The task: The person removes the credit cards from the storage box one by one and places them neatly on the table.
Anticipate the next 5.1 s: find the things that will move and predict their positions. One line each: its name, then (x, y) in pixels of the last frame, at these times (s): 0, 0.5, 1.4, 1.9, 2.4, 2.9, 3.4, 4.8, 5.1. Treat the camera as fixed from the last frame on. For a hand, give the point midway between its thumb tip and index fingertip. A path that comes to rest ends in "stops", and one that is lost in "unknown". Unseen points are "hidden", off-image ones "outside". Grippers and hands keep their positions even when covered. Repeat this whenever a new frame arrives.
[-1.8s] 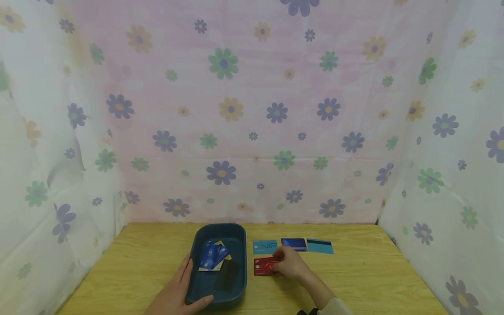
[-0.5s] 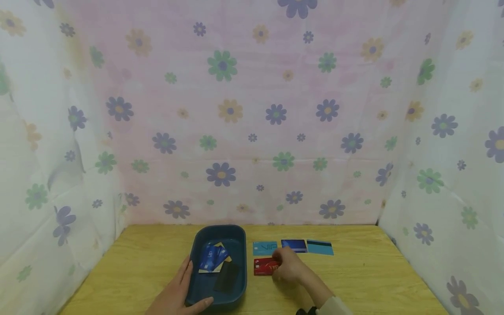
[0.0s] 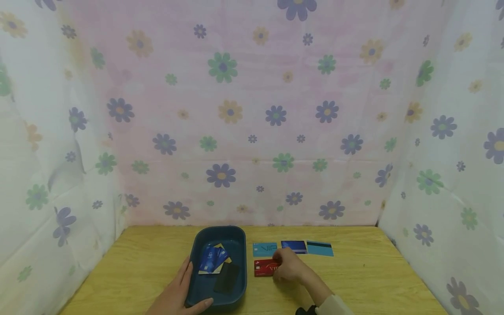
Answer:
right hand: (269, 268) (269, 268) (267, 268) (265, 263) (259, 263) (243, 267) (219, 273) (218, 275) (216, 277)

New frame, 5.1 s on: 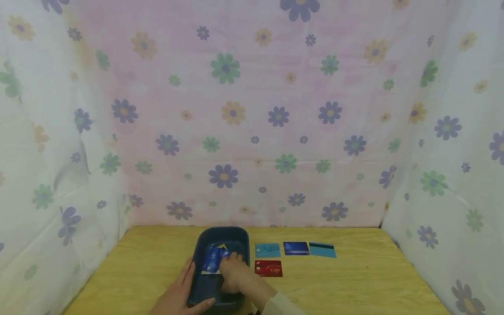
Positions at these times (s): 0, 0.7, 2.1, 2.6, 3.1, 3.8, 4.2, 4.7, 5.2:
black card: hidden (217, 282) (214, 284) (213, 282) (212, 278) (222, 267) (235, 264) (246, 262) (250, 263)
right hand: (218, 277) (209, 282) (213, 279) (214, 274) (215, 267) (226, 258) (238, 256) (250, 255) (254, 255)

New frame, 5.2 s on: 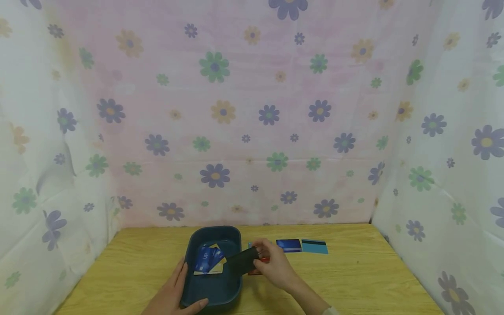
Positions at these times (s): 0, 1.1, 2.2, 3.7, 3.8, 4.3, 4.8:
black card: (243, 262) (264, 260) (293, 261) stops
right hand: (246, 254) (268, 252) (297, 257) (297, 265) stops

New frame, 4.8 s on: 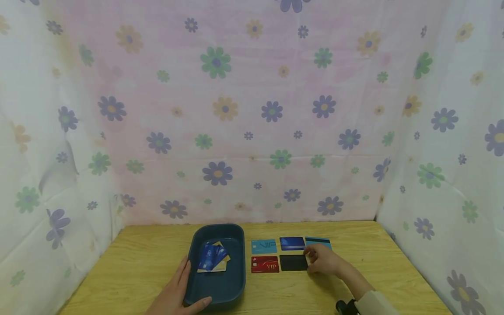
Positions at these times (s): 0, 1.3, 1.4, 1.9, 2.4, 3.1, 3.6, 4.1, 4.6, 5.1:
right hand: (300, 263) (296, 258) (294, 257) (278, 256) (261, 257) (231, 250) (213, 241) (205, 239) (204, 248) (204, 252)

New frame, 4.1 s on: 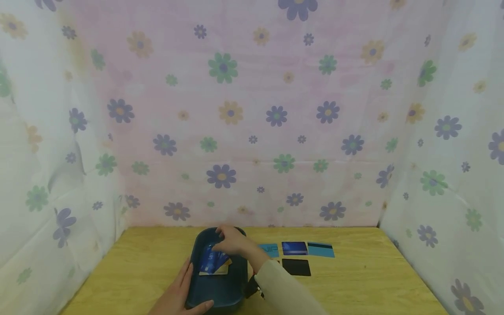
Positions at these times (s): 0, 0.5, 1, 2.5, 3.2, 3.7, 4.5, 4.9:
blue chip card with white lettering: (209, 260) (208, 259) (208, 260) (214, 263) (221, 259) (236, 258) (245, 259) (256, 260)
right hand: (208, 241) (207, 250) (206, 254) (214, 254) (224, 250) (235, 250) (247, 252) (257, 254)

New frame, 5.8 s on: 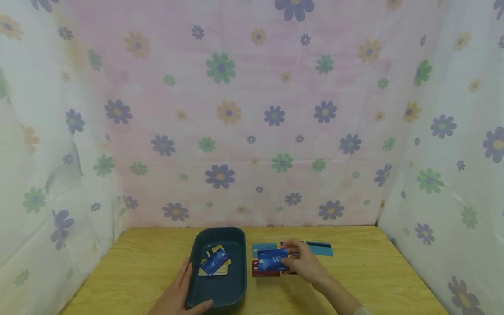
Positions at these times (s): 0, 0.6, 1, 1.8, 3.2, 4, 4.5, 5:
blue chip card with white lettering: (273, 260) (304, 263) (315, 265) (329, 266) (327, 266) (327, 267) stops
right hand: (275, 254) (305, 258) (317, 260) (329, 261) (327, 262) (326, 262) (324, 261) (310, 258)

